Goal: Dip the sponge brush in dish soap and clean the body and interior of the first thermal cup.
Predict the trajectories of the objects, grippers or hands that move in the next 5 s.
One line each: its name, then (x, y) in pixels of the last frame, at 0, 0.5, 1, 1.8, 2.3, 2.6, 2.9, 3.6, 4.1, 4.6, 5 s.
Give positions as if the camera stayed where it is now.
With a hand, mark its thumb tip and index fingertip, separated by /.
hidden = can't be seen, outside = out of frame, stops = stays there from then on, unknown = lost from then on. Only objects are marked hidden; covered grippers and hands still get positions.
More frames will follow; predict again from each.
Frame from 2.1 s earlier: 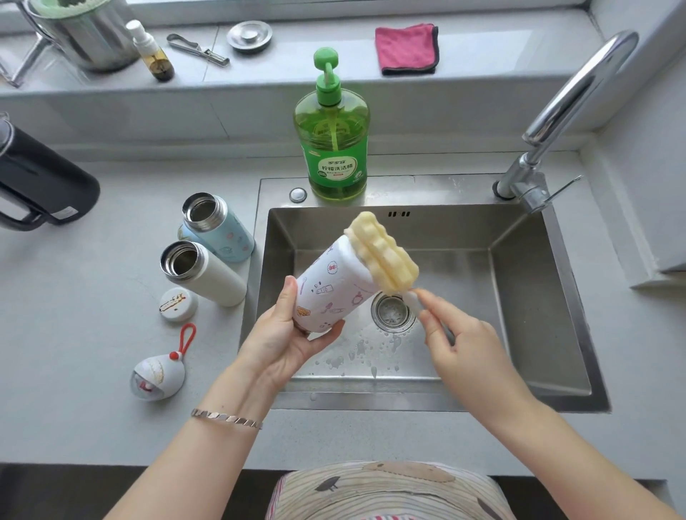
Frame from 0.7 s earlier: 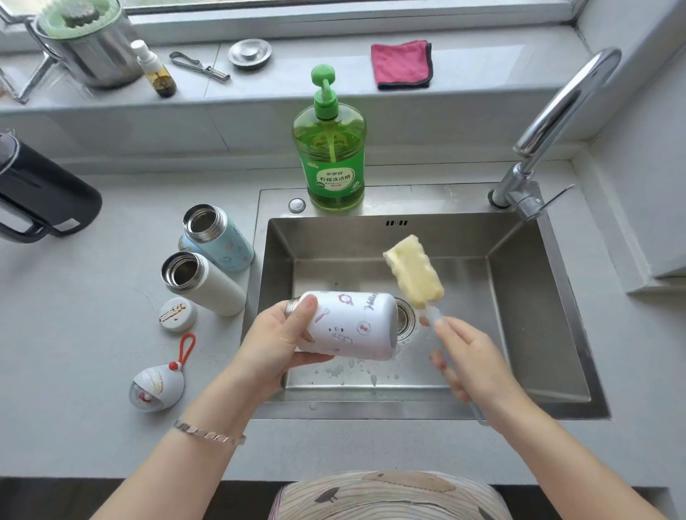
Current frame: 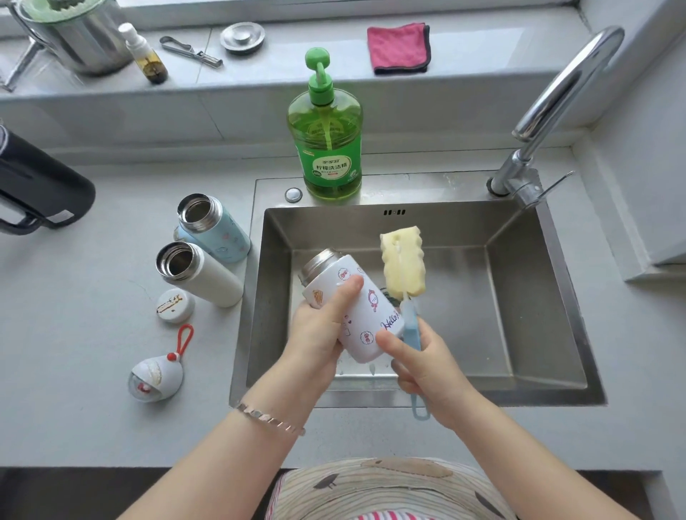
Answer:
white patterned thermal cup: (352, 306) (344, 320) (329, 296) (335, 298) (321, 303) (319, 309) (315, 308) (313, 301) (330, 338) (321, 336) (340, 342)
yellow sponge brush with blue handle: (408, 307) (407, 306) (404, 316) (410, 308) (399, 317) (393, 325) (393, 330) (411, 343) (415, 313) (409, 344) (401, 330)
left hand: (374, 278)/(362, 285) (379, 329)/(353, 298) (349, 319)/(327, 272) (336, 333)/(327, 268) (355, 297)/(326, 277) (359, 298)/(325, 285) (350, 298)/(321, 283) (343, 326)/(324, 284) (343, 362)/(340, 301) (333, 366)/(332, 304) (349, 375)/(346, 309)
right hand: (371, 335)/(379, 327) (421, 324)/(406, 283) (411, 331)/(390, 307) (420, 318)/(396, 306) (406, 327)/(390, 316) (400, 335)/(380, 314) (400, 340)/(379, 317) (419, 350)/(398, 350) (417, 296)/(404, 299) (410, 327)/(399, 328) (403, 313)/(394, 317)

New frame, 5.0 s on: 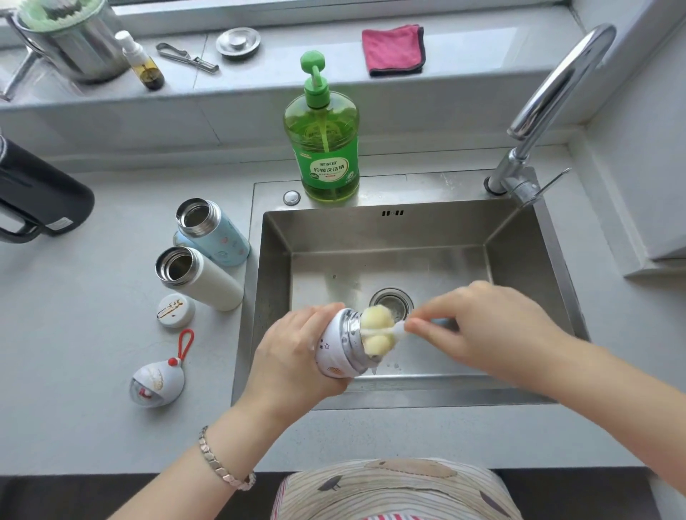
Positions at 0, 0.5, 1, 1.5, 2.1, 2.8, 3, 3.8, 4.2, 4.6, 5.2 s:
white patterned thermal cup: (341, 343) (326, 333) (321, 343) (336, 339) (361, 353) (350, 344) (355, 347) (354, 340) (344, 337) (337, 333) (344, 340)
yellow sponge brush with blue handle: (401, 329) (400, 332) (384, 349) (351, 334) (367, 332) (385, 324) (383, 334) (368, 336) (368, 322) (364, 334) (352, 322)
left hand: (350, 375)/(346, 310) (346, 361)/(334, 300) (343, 376)/(336, 317) (363, 361)/(352, 311) (377, 391)/(372, 318) (369, 378)/(360, 308) (374, 379)/(362, 311) (377, 363)/(359, 310) (372, 361)/(351, 307) (356, 362)/(342, 310) (368, 370)/(354, 314)
right hand: (402, 312)/(394, 317) (400, 318)/(398, 332) (420, 361)/(378, 351) (367, 316)/(369, 320) (377, 304)/(381, 294) (412, 304)/(412, 297) (402, 297)/(410, 298) (392, 305)/(410, 304) (391, 293)/(419, 299) (381, 314)/(395, 314) (371, 292)/(391, 293)

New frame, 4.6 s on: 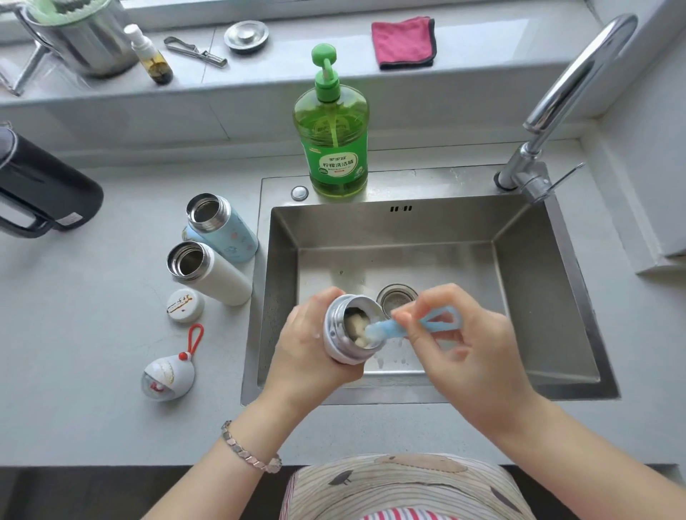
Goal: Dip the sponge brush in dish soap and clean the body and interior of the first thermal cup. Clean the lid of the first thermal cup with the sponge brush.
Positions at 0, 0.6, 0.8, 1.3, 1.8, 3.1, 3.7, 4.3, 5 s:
white patterned thermal cup: (349, 329) (356, 336) (350, 325) (317, 308) (342, 281) (334, 289) (334, 289) hidden hidden
yellow sponge brush with blue handle: (381, 330) (367, 318) (378, 318) (437, 264) (422, 274) (361, 336) (416, 308) (396, 314) (416, 306)
domed white lid with red loop: (168, 376) (168, 376) (168, 376) (168, 376) hidden (183, 371) (306, 337) (339, 306) (336, 303)
left hand: (368, 358)/(354, 306) (380, 366)/(367, 310) (379, 367)/(357, 297) (334, 326)/(318, 294) (351, 290)/(339, 269) (198, 368)/(170, 360) (325, 346)/(295, 322) (375, 327)/(342, 286) (365, 334)/(335, 277)
right hand: (397, 310)/(412, 310) (386, 288)/(408, 289) (395, 297)/(411, 295) (472, 244)/(487, 243) (445, 266)/(446, 264) (396, 327)/(396, 325) (430, 363)/(418, 342) (412, 333)/(387, 310) (431, 324)/(411, 304)

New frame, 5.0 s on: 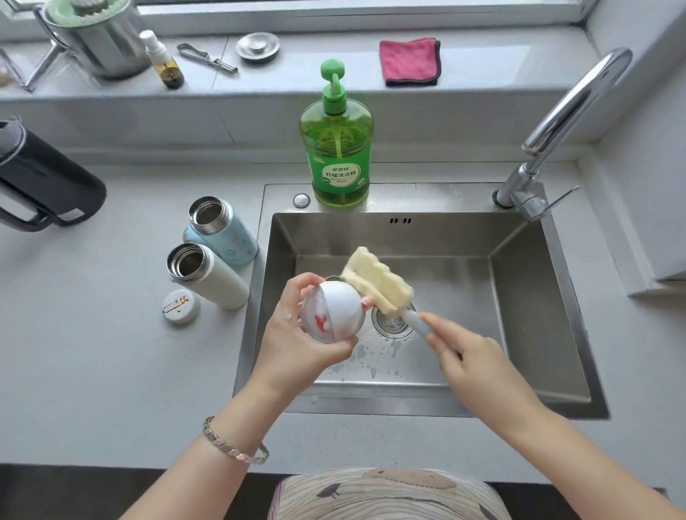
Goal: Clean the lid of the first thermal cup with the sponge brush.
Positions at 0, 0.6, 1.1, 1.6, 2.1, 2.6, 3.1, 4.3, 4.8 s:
yellow sponge brush with blue handle: (411, 317) (419, 318) (402, 326) (408, 318) (404, 324) (432, 329) (404, 329) (420, 315) (415, 325)
domed white lid with red loop: (332, 311) (339, 303) (338, 304) (345, 295) (347, 299) (346, 300) (345, 304) (358, 289) (357, 293)
left hand: (360, 343)/(333, 285) (371, 331)/(338, 277) (375, 332)/(353, 290) (379, 327)/(339, 291) (384, 323)/(355, 274) (364, 317)/(329, 290) (374, 336)/(354, 288) (376, 302)/(351, 276) (359, 270)/(356, 277)
right hand: (425, 336)/(407, 315) (424, 331)/(403, 306) (404, 332)/(384, 307) (411, 329)/(393, 308) (406, 332)/(389, 320) (431, 339)/(417, 316) (408, 339)/(392, 311) (420, 326)/(400, 302) (418, 340)/(401, 312)

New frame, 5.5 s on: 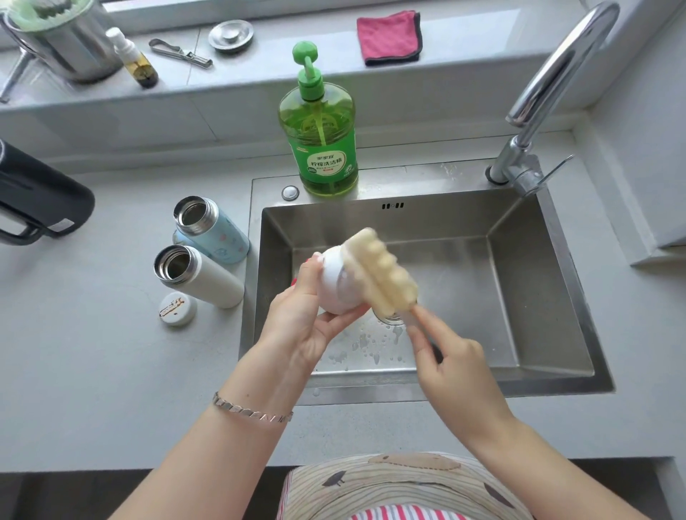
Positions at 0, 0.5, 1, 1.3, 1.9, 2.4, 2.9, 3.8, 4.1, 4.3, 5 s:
yellow sponge brush with blue handle: (407, 315) (408, 328) (399, 319) (426, 326) (407, 321) (411, 327) (425, 325) (410, 323) (417, 315) (421, 329) (426, 288)
domed white lid with red loop: (340, 280) (335, 292) (336, 293) (319, 272) (348, 277) (337, 294) (339, 290) (333, 308) (340, 308) (329, 289) (310, 270)
left hand: (326, 251)/(342, 266) (320, 263)/(328, 269) (347, 270)/(352, 270) (325, 261)/(316, 241) (362, 272)/(359, 262) (373, 321)/(355, 264) (364, 325)/(349, 264) (359, 341)/(347, 271) (362, 344)/(347, 274) (351, 323)/(334, 264) (324, 283)/(302, 247)
right hand: (408, 329)/(392, 303) (408, 335)/(397, 314) (400, 332)/(385, 301) (425, 334)/(413, 306) (401, 328)/(389, 303) (419, 339)/(398, 315) (432, 340)/(415, 317) (417, 336)/(393, 315) (421, 326)/(401, 306) (425, 340)/(403, 318) (427, 288)/(416, 281)

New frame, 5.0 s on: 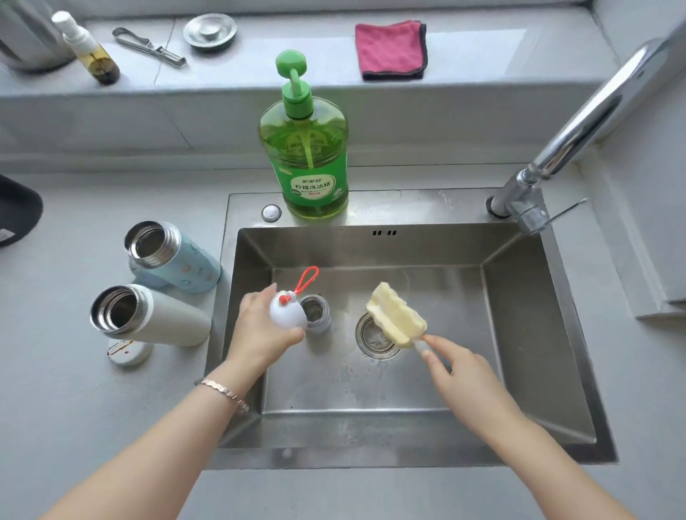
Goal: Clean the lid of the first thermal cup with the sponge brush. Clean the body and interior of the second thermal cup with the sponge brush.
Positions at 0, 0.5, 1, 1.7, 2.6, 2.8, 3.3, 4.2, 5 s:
yellow sponge brush with blue handle: (419, 344) (405, 309) (388, 304) (444, 370) (412, 389) (414, 384) (463, 361) (463, 355) (474, 367)
domed white lid with red loop: (287, 311) (317, 306) (311, 309) stops
tall plain white thermal cup: (153, 316) (153, 316) (153, 316) (245, 339) (390, 338) (385, 349) (373, 350) (371, 339) (383, 385)
left hand: (303, 327)/(279, 282) (320, 317)/(312, 292) (274, 314)/(272, 292) (168, 345)/(185, 358) (335, 363)/(355, 361) (340, 373)/(362, 372) (317, 354)/(334, 369) (316, 346)/(329, 361) (316, 349)/(331, 370)
right hand: (421, 346)/(408, 333) (406, 307)/(395, 303) (387, 305)/(378, 298) (443, 381)/(425, 354) (428, 406)/(401, 372) (426, 399)/(400, 374) (472, 373)/(454, 337) (467, 371)/(449, 336) (438, 410)/(431, 366)

